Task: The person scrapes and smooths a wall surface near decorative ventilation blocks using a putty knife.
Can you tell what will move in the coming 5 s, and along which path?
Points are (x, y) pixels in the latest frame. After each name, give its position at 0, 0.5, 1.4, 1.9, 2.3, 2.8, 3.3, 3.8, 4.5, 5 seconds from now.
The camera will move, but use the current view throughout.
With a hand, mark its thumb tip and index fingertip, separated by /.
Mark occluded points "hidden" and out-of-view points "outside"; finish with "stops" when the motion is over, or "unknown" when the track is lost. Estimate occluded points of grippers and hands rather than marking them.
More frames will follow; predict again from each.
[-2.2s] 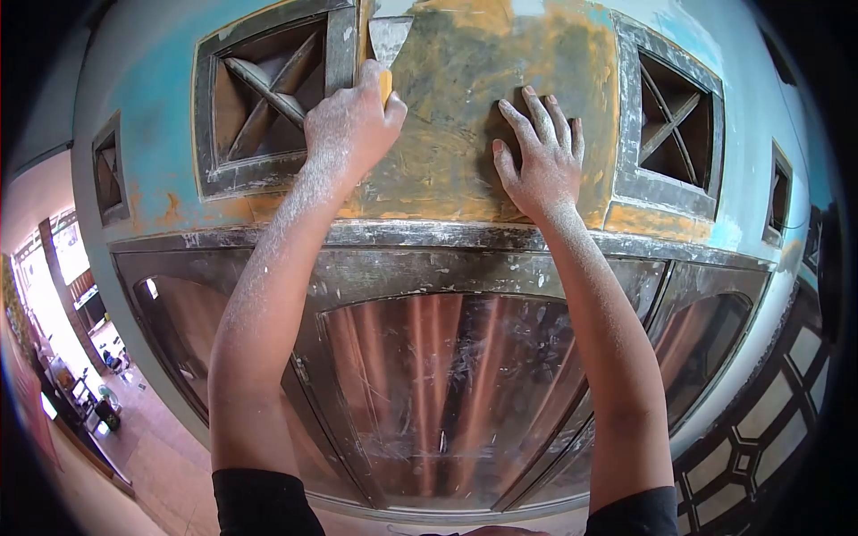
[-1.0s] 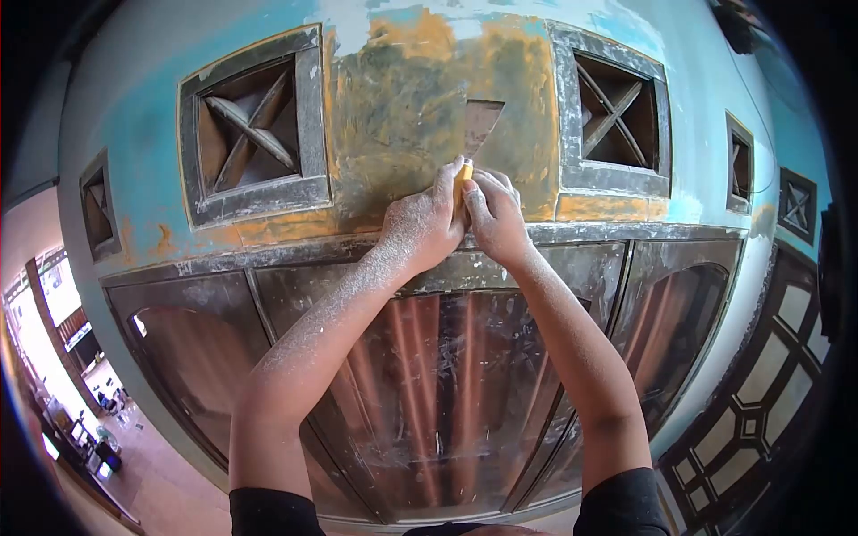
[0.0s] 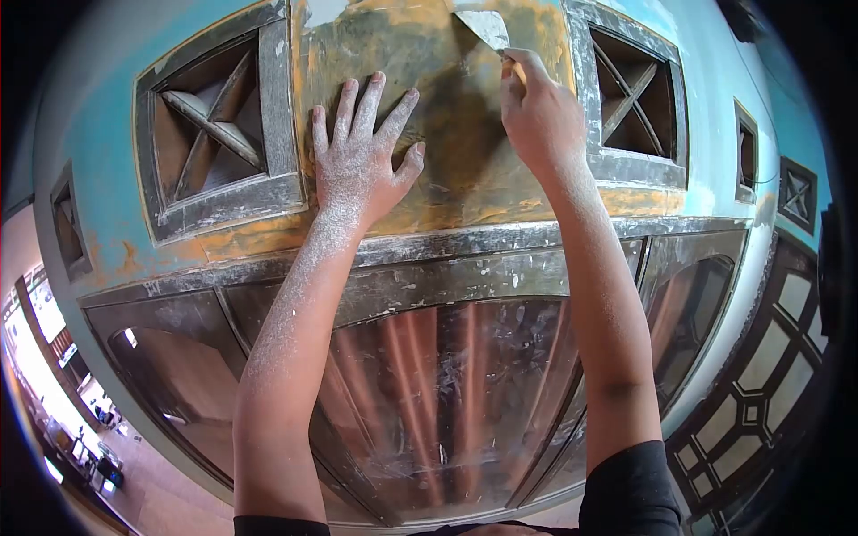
putty knife with yellow handle: (500, 48) (489, 26) (502, 82) (501, 89) (505, 90) (507, 101) (568, 48) (555, 12) (604, 25) (603, 19)
right hand: (507, 76)/(510, 63) (501, 55)/(509, 44) (508, 116)/(514, 90) (514, 140)/(513, 92) (516, 142)/(518, 96) (524, 155)/(525, 105) (565, 76)/(573, 64) (560, 30)/(568, 20) (605, 41)/(613, 35) (605, 37)/(612, 29)

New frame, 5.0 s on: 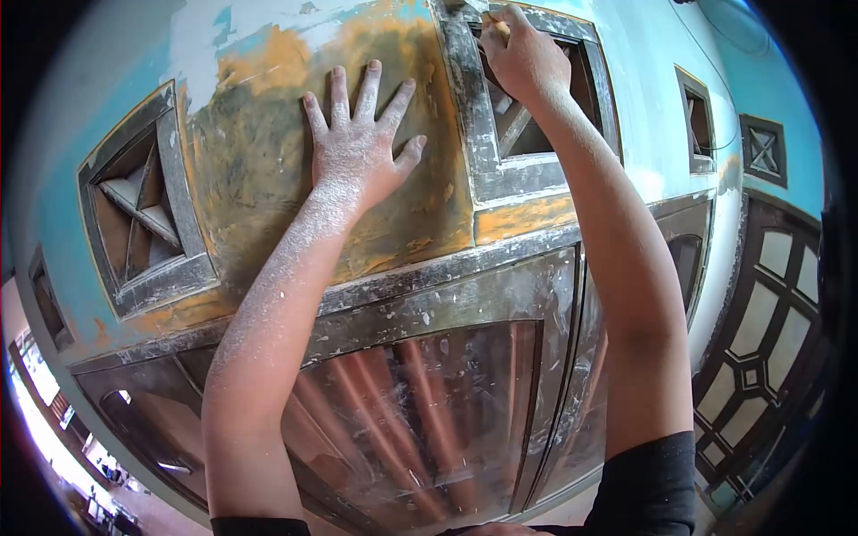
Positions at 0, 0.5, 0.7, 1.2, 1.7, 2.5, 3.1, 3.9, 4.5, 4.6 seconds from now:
putty knife with yellow handle: (484, 15) (482, 7) (490, 2) outside outside outside outside stops
right hand: (488, 35)/(500, 23) (477, 13)/(492, 3) (483, 7)/outside (470, 20)/(482, 1) (395, 4)/outside outside outside outside outside outside

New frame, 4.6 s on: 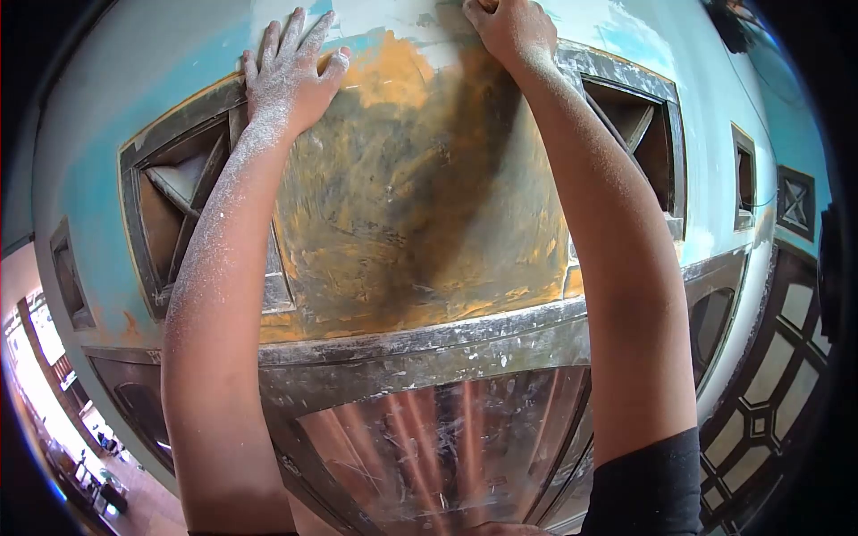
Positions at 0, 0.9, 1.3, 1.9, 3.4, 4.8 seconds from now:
putty knife with yellow handle: (488, 4) (492, 138) (433, 192) (283, 192) (235, 141) (196, 118)
left hand: (336, 52)/(326, 10) (361, 186)/(345, 135) (427, 249)/(409, 188) (296, 239)/(273, 187) (206, 175)/(217, 146) (184, 134)/(201, 110)
right hand: outside (480, 163)/(503, 138) (433, 241)/(451, 202) (451, 183)/(440, 129) (470, 165)/(473, 122) (449, 129)/(464, 84)

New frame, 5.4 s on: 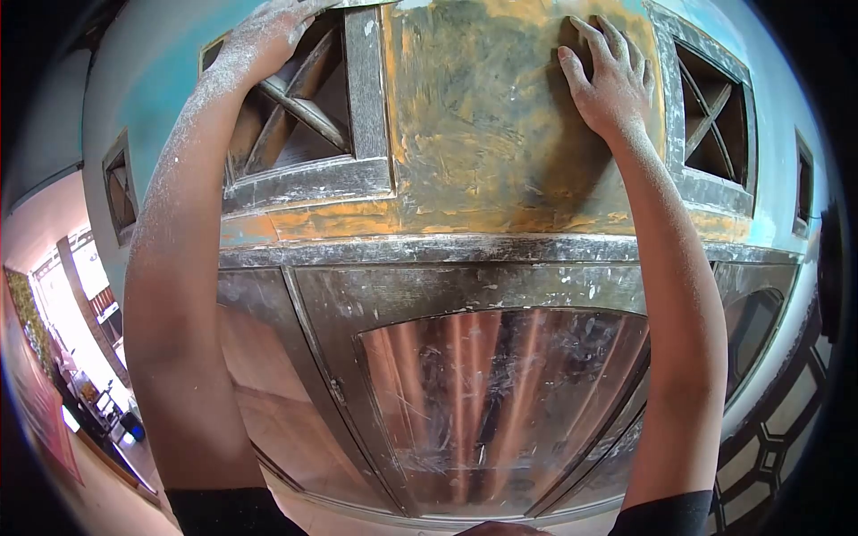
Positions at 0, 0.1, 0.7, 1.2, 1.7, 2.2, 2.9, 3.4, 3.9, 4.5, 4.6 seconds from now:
left hand: (300, 21)/(321, 2) (299, 27)/(321, 7) (285, 21)/outside (287, 18)/outside (294, 9)/outside (302, 2)/outside outside outside outside outside outside

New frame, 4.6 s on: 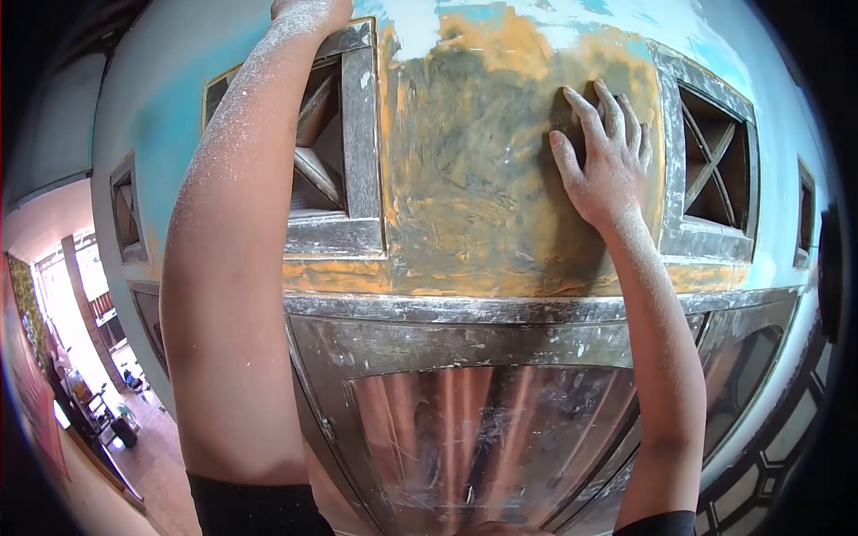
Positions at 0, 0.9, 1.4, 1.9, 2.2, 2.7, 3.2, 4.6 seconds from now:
putty knife with yellow handle: hidden (580, 93) (587, 113) (577, 164) (583, 123) (588, 102) (585, 105) (577, 21)
left hand: (333, 3)/(327, 1) (576, 115)/(574, 92) (571, 130)/(554, 110) (491, 127)/(482, 71) (488, 133)/(480, 77) (485, 148)/(480, 90) (471, 80)/(461, 25) (473, 11)/outside
right hand: (558, 134)/(571, 90) (560, 183)/(577, 120) (578, 184)/(602, 116) (577, 208)/(583, 170) (583, 168)/(591, 138) (585, 148)/(594, 116) (579, 141)/(589, 105) (575, 34)/(583, 6)

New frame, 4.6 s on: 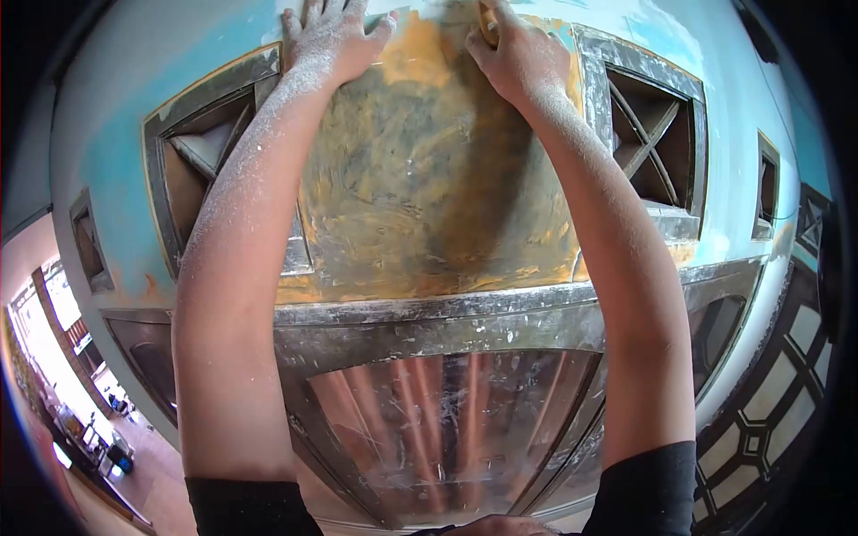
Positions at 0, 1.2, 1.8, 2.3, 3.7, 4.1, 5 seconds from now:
putty knife with yellow handle: (487, 16) (518, 25) (506, 80) (500, 94) (496, 226) (500, 323) hidden
left hand: (378, 19)/outside (373, 12)/outside (375, 75)/(351, 28) (373, 83)/(347, 36) (396, 254)/(385, 206) (398, 287)/(387, 242) (381, 150)/(362, 95)
right hand: (483, 30)/outside (498, 28)/(515, 6) (496, 108)/(509, 78) (494, 117)/(505, 86) (488, 274)/(505, 237) (485, 362)/(504, 333) (485, 122)/(497, 97)

